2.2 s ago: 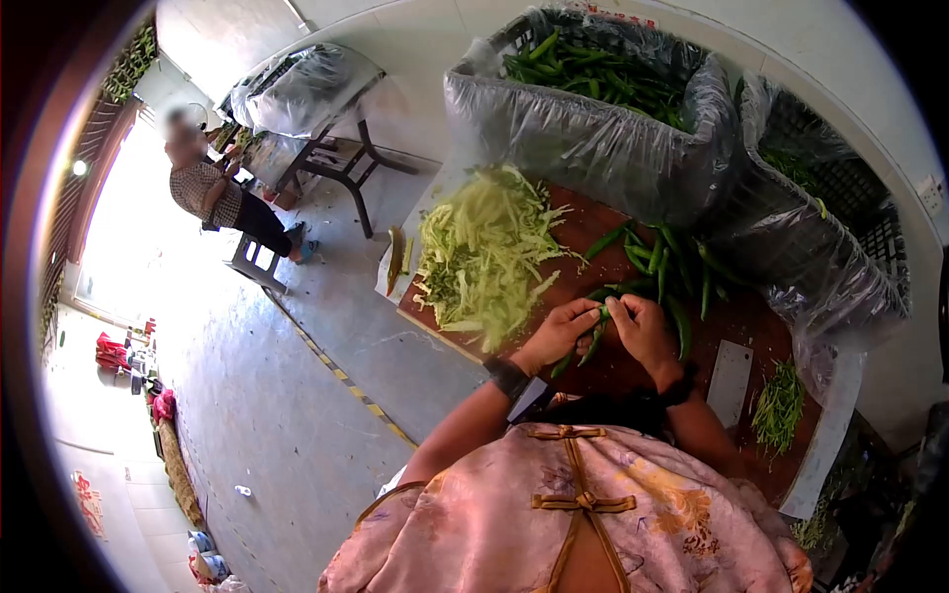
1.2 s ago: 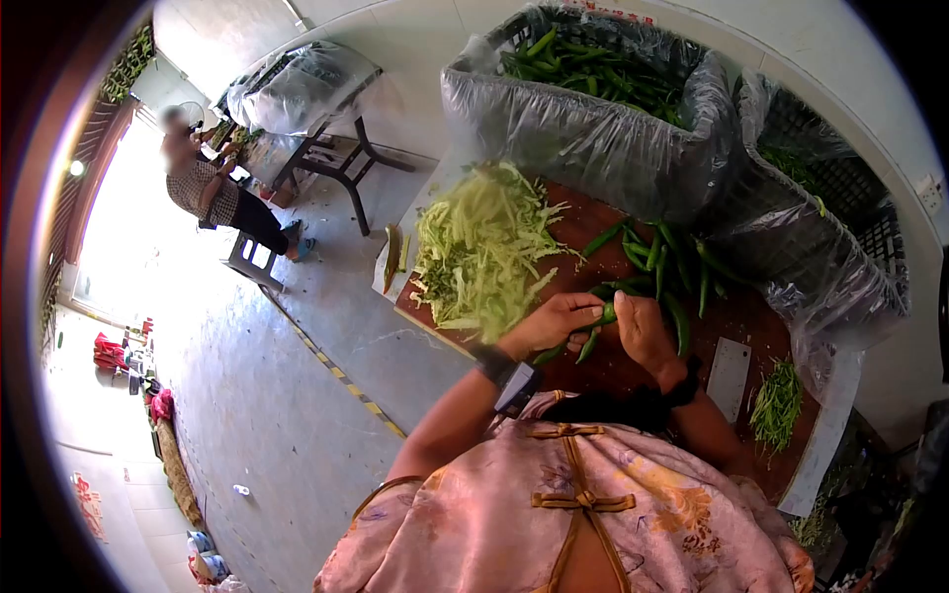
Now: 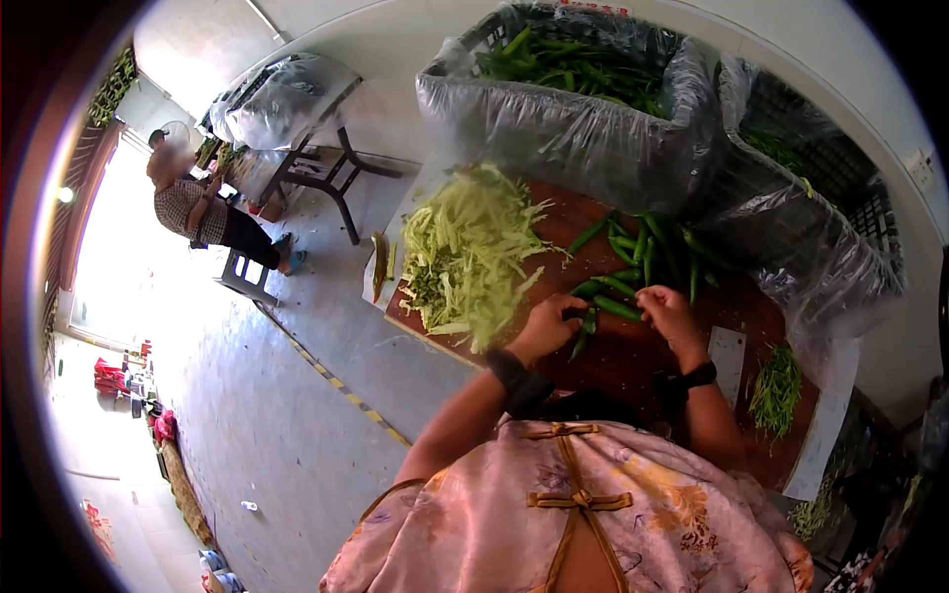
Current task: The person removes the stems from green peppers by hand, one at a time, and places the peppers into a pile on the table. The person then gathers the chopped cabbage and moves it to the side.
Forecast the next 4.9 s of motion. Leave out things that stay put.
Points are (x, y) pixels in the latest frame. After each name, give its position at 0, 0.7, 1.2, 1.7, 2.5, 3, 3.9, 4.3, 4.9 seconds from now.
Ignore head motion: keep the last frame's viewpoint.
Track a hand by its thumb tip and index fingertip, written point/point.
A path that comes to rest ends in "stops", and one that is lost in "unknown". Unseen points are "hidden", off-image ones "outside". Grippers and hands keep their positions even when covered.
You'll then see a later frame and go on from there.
green pepper: (615, 308) (611, 300) (588, 303) (597, 306) (613, 360) stops
green pepper: (614, 285) hidden hidden hidden (610, 283) (587, 262) (609, 299) (567, 275) (576, 290)
left hand: (579, 322)/(581, 304) (604, 302)/(608, 283) (592, 307)/(592, 284) (594, 312)/(601, 294) (586, 294)/(586, 271) (560, 279)/(557, 274) (581, 306)/(574, 317) (544, 289)/(544, 302) (561, 312)/(556, 302)
right hand: (643, 292)/(637, 294) (601, 319)/(601, 325) (608, 291)/(610, 310) (618, 284)/(626, 312) (647, 287)/(633, 296) (634, 286)/(623, 298) (648, 264)/(649, 299) (681, 261)/(661, 276) (627, 298)/(636, 289)

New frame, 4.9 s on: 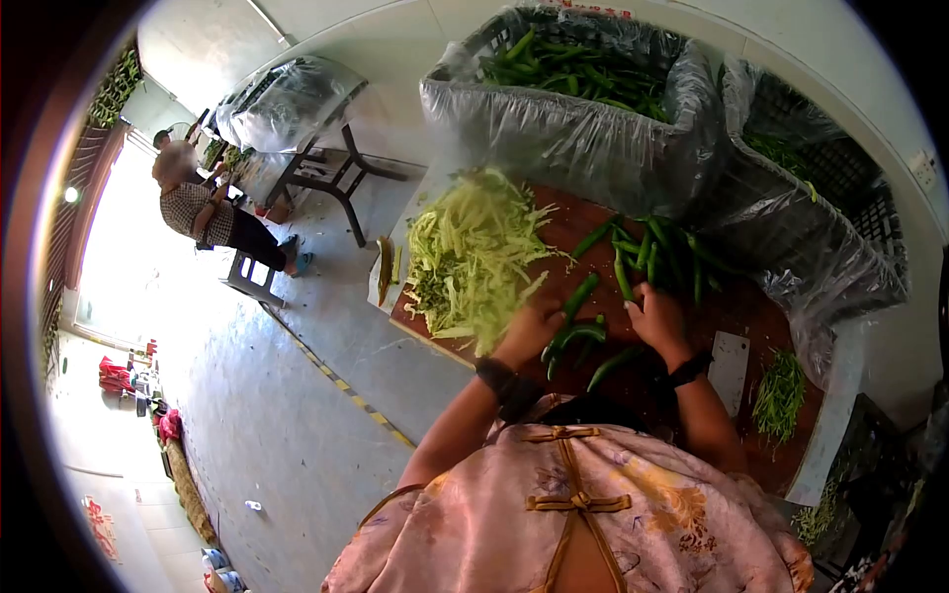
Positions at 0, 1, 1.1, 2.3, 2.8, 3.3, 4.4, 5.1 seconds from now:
green pepper: (623, 279) (604, 310) (606, 308) (598, 298) (605, 312) hidden hidden hidden
long green pepper: (676, 316) (676, 316) (676, 316) hidden (671, 315) (606, 338) (625, 311) (621, 339)
left hand: (565, 317)/(560, 307) (602, 316)/(598, 300) (602, 315)/(599, 301) (597, 306)/(592, 293) (576, 313)/(578, 297) (608, 318)/(610, 308) (620, 318)/(631, 308) (601, 329)/(605, 309)
right hand: (631, 302)/(640, 293) (627, 285)/(633, 312) (629, 286)/(631, 309) (651, 276)/(648, 300) (679, 303)/(684, 299) (643, 313)/(653, 301) (649, 283)/(646, 318) (711, 302)/(700, 301)

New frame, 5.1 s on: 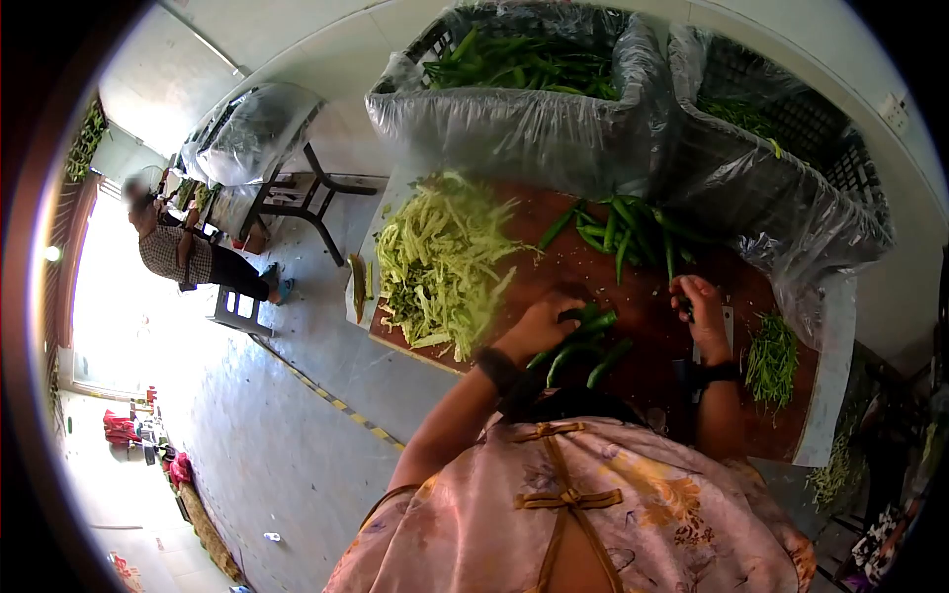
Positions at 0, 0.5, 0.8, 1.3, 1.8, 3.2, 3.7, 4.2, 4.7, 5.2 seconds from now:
green pepper: (669, 256) (669, 256) (669, 256) (666, 253) (583, 271) (547, 295) (557, 293) hidden hidden hidden
large green pepper: hidden hidden hidden hidden hidden hidden hidden (624, 224) (578, 268) (588, 295)
left hand: (575, 318)/(576, 297) (575, 323)/(582, 307) (575, 323)/(581, 308) (572, 322)/(580, 307) (594, 303)/(591, 262) (546, 317)/(538, 279) (546, 309)/(547, 278) (589, 337)/(592, 313) (577, 270)/(576, 254) (580, 307)/(586, 284)
right hand: (684, 275)/(673, 276) (656, 287)/(659, 284) (697, 254)/(681, 259) (670, 229)/(684, 217) (591, 281)/(581, 283) (572, 218)/(563, 227) (601, 211)/(603, 208) (623, 250)/(640, 228) (592, 295)/(583, 291) (609, 267)/(621, 295)

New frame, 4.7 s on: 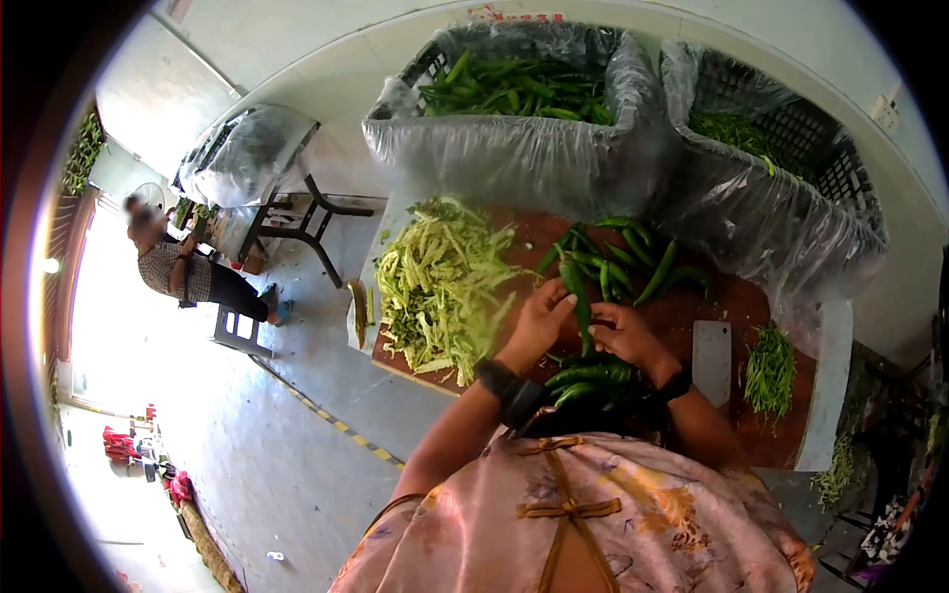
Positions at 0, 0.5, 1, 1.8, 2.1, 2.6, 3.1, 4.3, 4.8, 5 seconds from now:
large green pepper: (577, 294) (587, 321) (591, 315) (585, 342) hidden hidden hidden hidden hidden hidden
green pepper: (594, 320) (594, 320) (594, 320) (593, 322) (598, 320) (586, 315) (593, 330) (594, 335) (597, 339) (590, 329)
left hand: (576, 296)/(574, 280) (580, 332)/(585, 309) (584, 332)/(589, 311) (569, 344)/(574, 324) (584, 324)/(596, 304) (588, 318)/(588, 296) (587, 336)/(592, 320) (585, 336)/(593, 329) (589, 338)/(596, 332) (583, 332)/(588, 325)
right hand: (591, 319)/(583, 315) (607, 292)/(619, 319) (624, 294)/(618, 314) (607, 335)/(614, 320) (599, 322)/(601, 306) (604, 312)/(597, 301) (613, 325)/(599, 321) (612, 332)/(599, 329) (612, 332)/(601, 331) (635, 303)/(626, 312)

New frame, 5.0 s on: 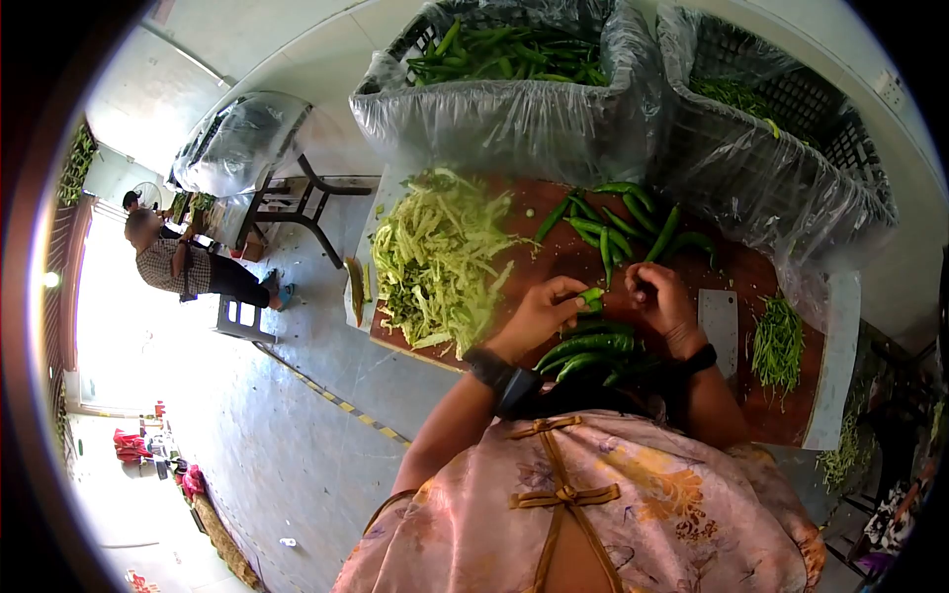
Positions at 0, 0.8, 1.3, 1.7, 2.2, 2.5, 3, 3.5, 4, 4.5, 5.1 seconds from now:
slim green pepper: (605, 255) (586, 263) (581, 279) (590, 300) (593, 306) (590, 303) (591, 306) (588, 306) (591, 302) (588, 303) hidden
green pepper: hidden hidden hidden hidden hidden hidden (600, 230) (600, 230) (600, 230) (612, 257) (595, 290)
left hand: (583, 300)/(588, 293) (572, 280)/(572, 268) (573, 281)/(577, 274) (581, 297)/(587, 291) (582, 300)/(590, 297) (579, 297)/(589, 294) (581, 298)/(591, 297) (583, 301)/(587, 295) (580, 299)/(581, 287) (580, 294)/(581, 280) (597, 299)/(598, 273)
right hand: (637, 270)/(628, 278) (588, 266)/(595, 259) (593, 282)/(593, 271) (603, 292)/(601, 285) (604, 299)/(596, 297) (602, 296)/(595, 289) (608, 297)/(598, 296) (625, 285)/(619, 286) (620, 258)/(631, 248) (644, 267)/(648, 266) (617, 271)/(618, 286)

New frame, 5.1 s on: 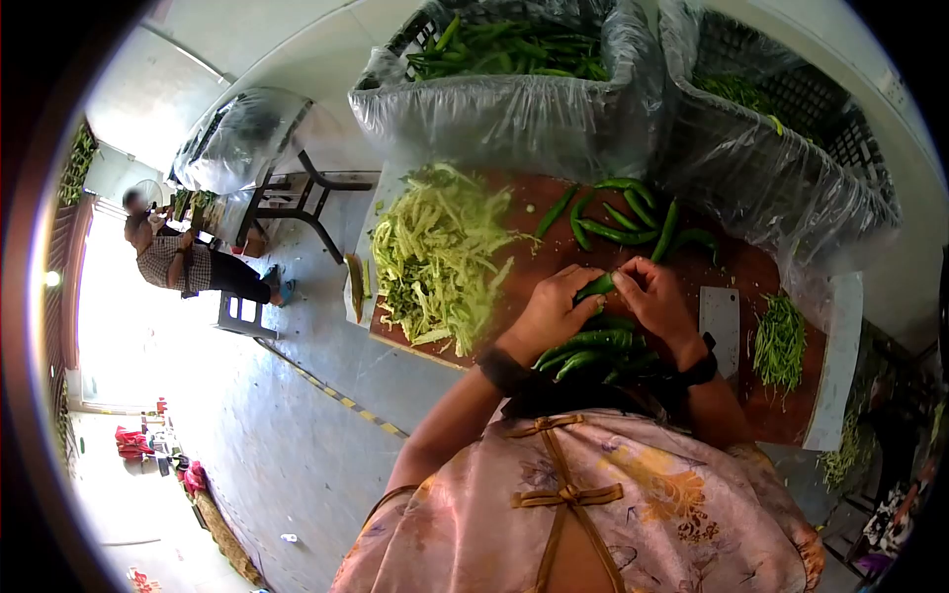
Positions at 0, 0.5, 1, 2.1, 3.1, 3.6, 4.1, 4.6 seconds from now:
long green pepper: (666, 233) (666, 233) (666, 233) (591, 263) (582, 272) (587, 277) hidden hidden
curved green pepper: (697, 237) (697, 237) (697, 237) (697, 237) (697, 237) (695, 236) (607, 274) (599, 281)
left hand: (597, 297)/(598, 270) (600, 298)/(609, 268) (572, 286)/(572, 261) (583, 272)/(587, 248) (573, 281)/(578, 257) (571, 284)/(574, 266) (595, 279)/(604, 242) (589, 289)/(599, 268)
right hand: (617, 268)/(619, 283) (627, 258)/(625, 291) (703, 239)/(684, 245) (594, 292)/(598, 298) (685, 232)/(670, 249) (666, 241)/(679, 260) (612, 262)/(607, 282) (618, 258)/(630, 289)

